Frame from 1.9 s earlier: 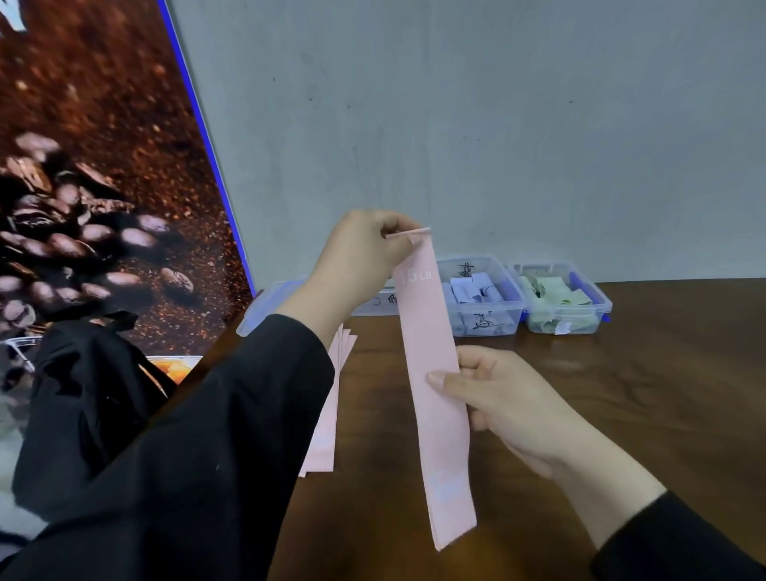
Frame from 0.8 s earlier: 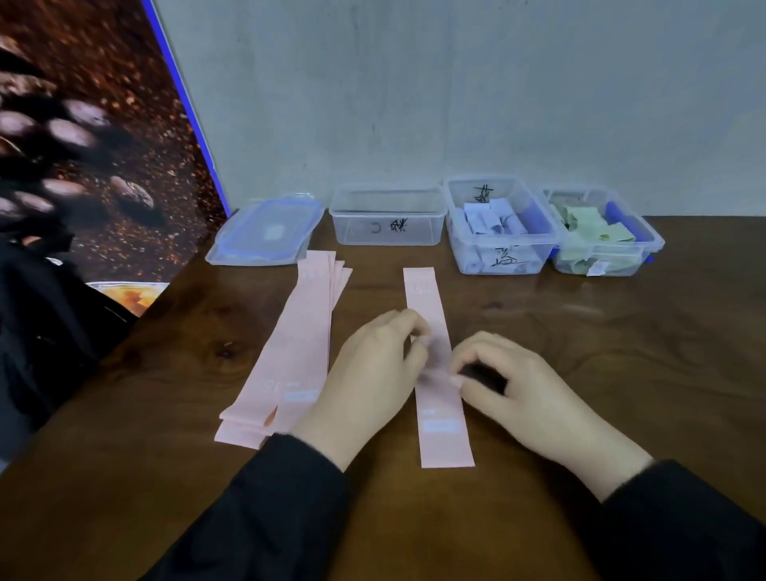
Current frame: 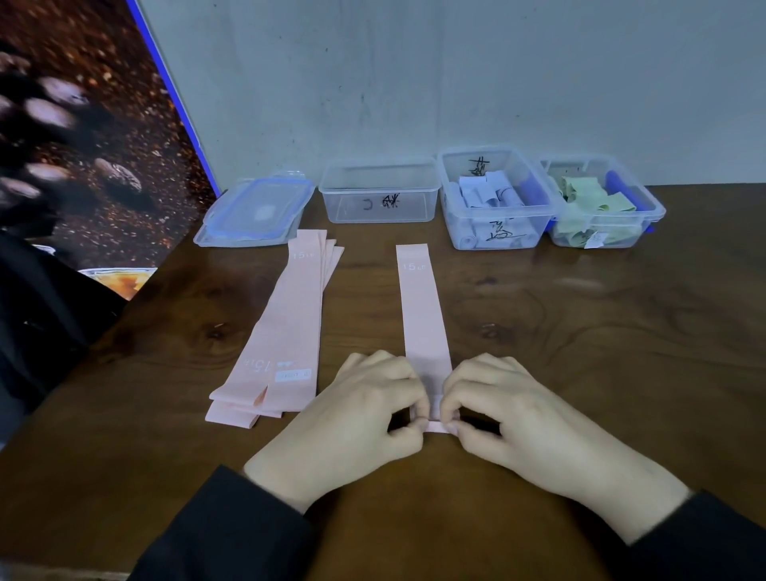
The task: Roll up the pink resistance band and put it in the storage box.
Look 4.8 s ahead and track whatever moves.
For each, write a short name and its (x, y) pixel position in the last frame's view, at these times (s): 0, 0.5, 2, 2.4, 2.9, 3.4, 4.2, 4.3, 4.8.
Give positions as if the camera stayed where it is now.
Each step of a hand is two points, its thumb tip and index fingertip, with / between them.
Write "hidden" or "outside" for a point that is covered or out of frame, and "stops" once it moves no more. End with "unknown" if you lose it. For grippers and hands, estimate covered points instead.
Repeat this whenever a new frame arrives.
pink resistance band: (426, 335) (426, 336) (424, 329) (423, 323) (423, 320) (421, 313) (417, 306) (417, 304) (419, 300)
left hand: (424, 421)/(423, 426) (428, 421)/(420, 425) (425, 394)/(423, 387) (421, 381)/(427, 378) (436, 382)/(427, 374) (431, 367)/(429, 365) (426, 352)/(427, 339) (425, 345)/(425, 339) (416, 337)/(423, 329)
right hand: (450, 429)/(448, 431) (445, 425)/(439, 426) (444, 400)/(433, 393) (439, 389)/(433, 389) (437, 383)/(431, 382) (438, 368)/(438, 371) (439, 353)/(426, 352) (437, 351)/(426, 348) (431, 344)/(424, 339)

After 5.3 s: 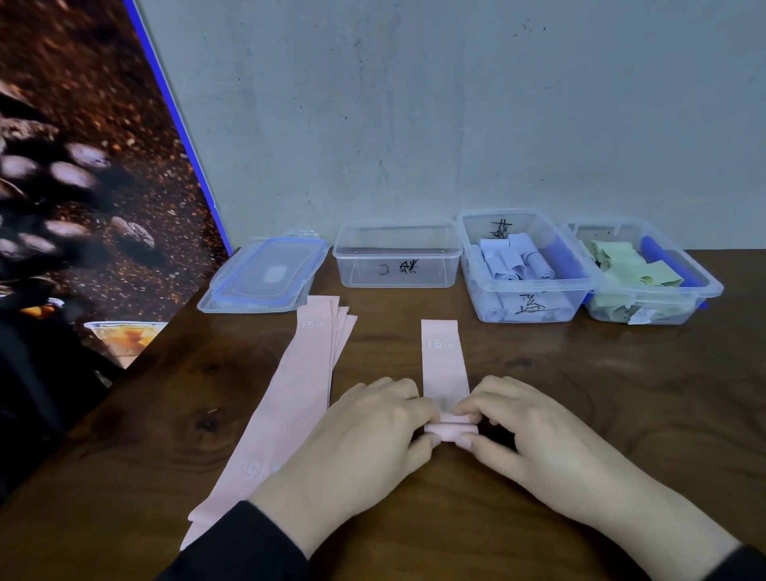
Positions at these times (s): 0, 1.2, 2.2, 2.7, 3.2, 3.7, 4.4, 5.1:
pink resistance band: (446, 388) (446, 384) (448, 386) (448, 389) (444, 397) (447, 408) (449, 414) (445, 403)
left hand: (443, 426)/(442, 417) (449, 420)/(452, 394) (445, 406)/(443, 386) (444, 407)/(442, 389) (441, 414)/(443, 398) (438, 419)/(442, 396) (436, 420)/(441, 407) (434, 393)/(443, 387)
right hand: (460, 444)/(455, 432) (462, 430)/(445, 418) (444, 390)/(435, 385) (456, 424)/(445, 391) (456, 431)/(448, 413) (458, 429)/(454, 417) (459, 434)/(451, 411) (460, 404)/(450, 395)

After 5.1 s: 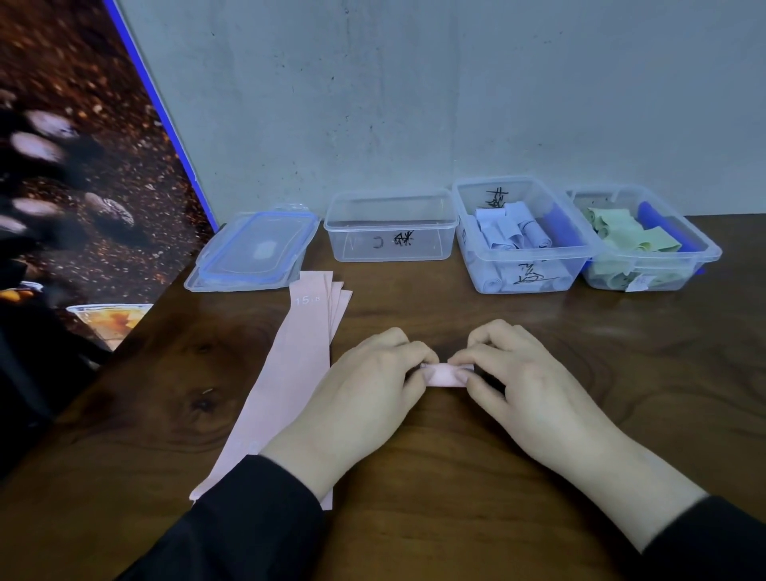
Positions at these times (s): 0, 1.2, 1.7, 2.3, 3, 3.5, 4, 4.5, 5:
pink resistance band: (446, 375) (389, 230) (362, 212) (347, 246) stops
pink resistance band: (305, 367) (305, 367) (305, 367) (305, 367) (305, 367) (302, 380) (314, 385) (364, 374) (392, 392)
left hand: (434, 366)/(443, 359) (330, 216)/(339, 199) (326, 262)/(321, 217) (331, 268)/(325, 216) (286, 243)/(309, 224) (284, 326)/(292, 314) (296, 309)/(300, 287) (351, 295)/(350, 249) (334, 292)/(356, 283)
right hand: (461, 375)/(449, 367) (390, 231)/(395, 238) (365, 209)/(376, 213) (353, 249)/(355, 243) (329, 182)/(342, 202) (299, 326)/(322, 330) (330, 311)/(328, 310) (382, 307)/(381, 286) (403, 340)/(405, 350)

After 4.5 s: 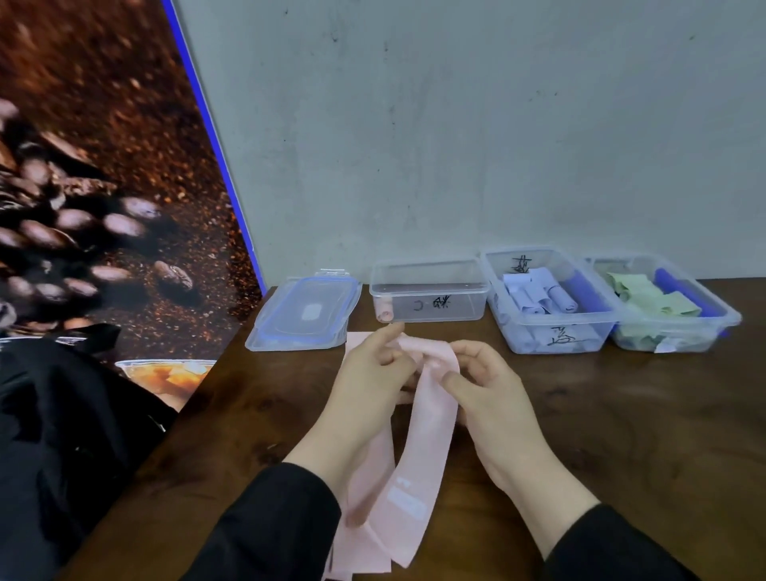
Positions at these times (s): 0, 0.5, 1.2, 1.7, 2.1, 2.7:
pink resistance band: (431, 431) (449, 447) (466, 444) (494, 428) (548, 419) (538, 372)
left hand: (409, 357)/(405, 316) (391, 354)/(407, 345) (436, 400)/(443, 369) (483, 350)/(499, 346) (543, 300)/(536, 316) (493, 174)/(502, 192)
right hand: (437, 368)/(437, 349) (455, 399)/(457, 409) (487, 412)/(479, 430) (491, 363)/(477, 339) (551, 327)/(541, 326) (521, 383)/(509, 374)

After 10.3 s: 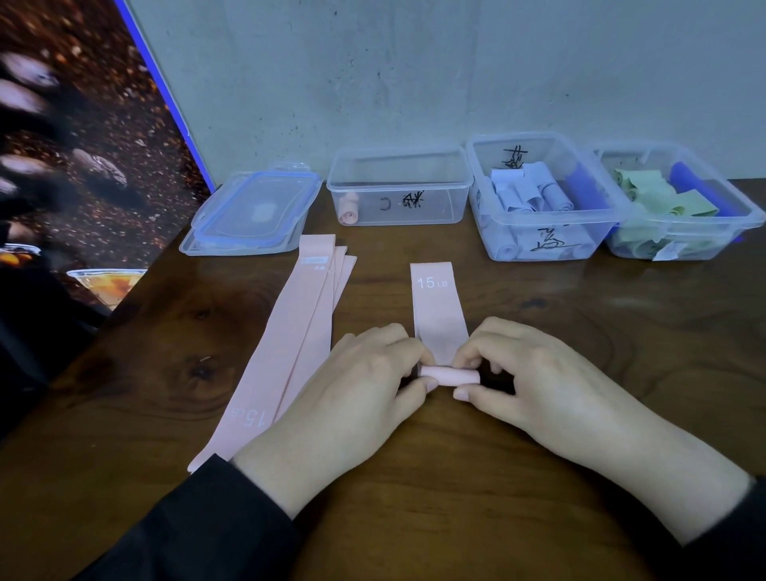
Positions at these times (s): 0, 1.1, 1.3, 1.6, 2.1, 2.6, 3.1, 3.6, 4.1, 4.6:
pink resistance band: (442, 334) (437, 347) (437, 347) (435, 351) (436, 350) (437, 359) (437, 360) (437, 351) (435, 337) (451, 310)
left hand: (440, 375)/(441, 363) (438, 377)/(438, 360) (442, 378)/(440, 355) (441, 382)/(436, 356) (438, 378)/(434, 354) (438, 376)/(438, 345) (432, 367)/(435, 345) (427, 347)/(434, 334) (432, 345)/(430, 312) (439, 316)/(445, 269)
right hand: (456, 392)/(453, 377) (458, 385)/(441, 359) (458, 385)/(448, 371) (461, 375)/(441, 367) (452, 384)/(439, 363) (453, 374)/(443, 362) (452, 377)/(439, 347) (450, 350)/(444, 351) (443, 342)/(426, 330) (450, 331)/(444, 305)

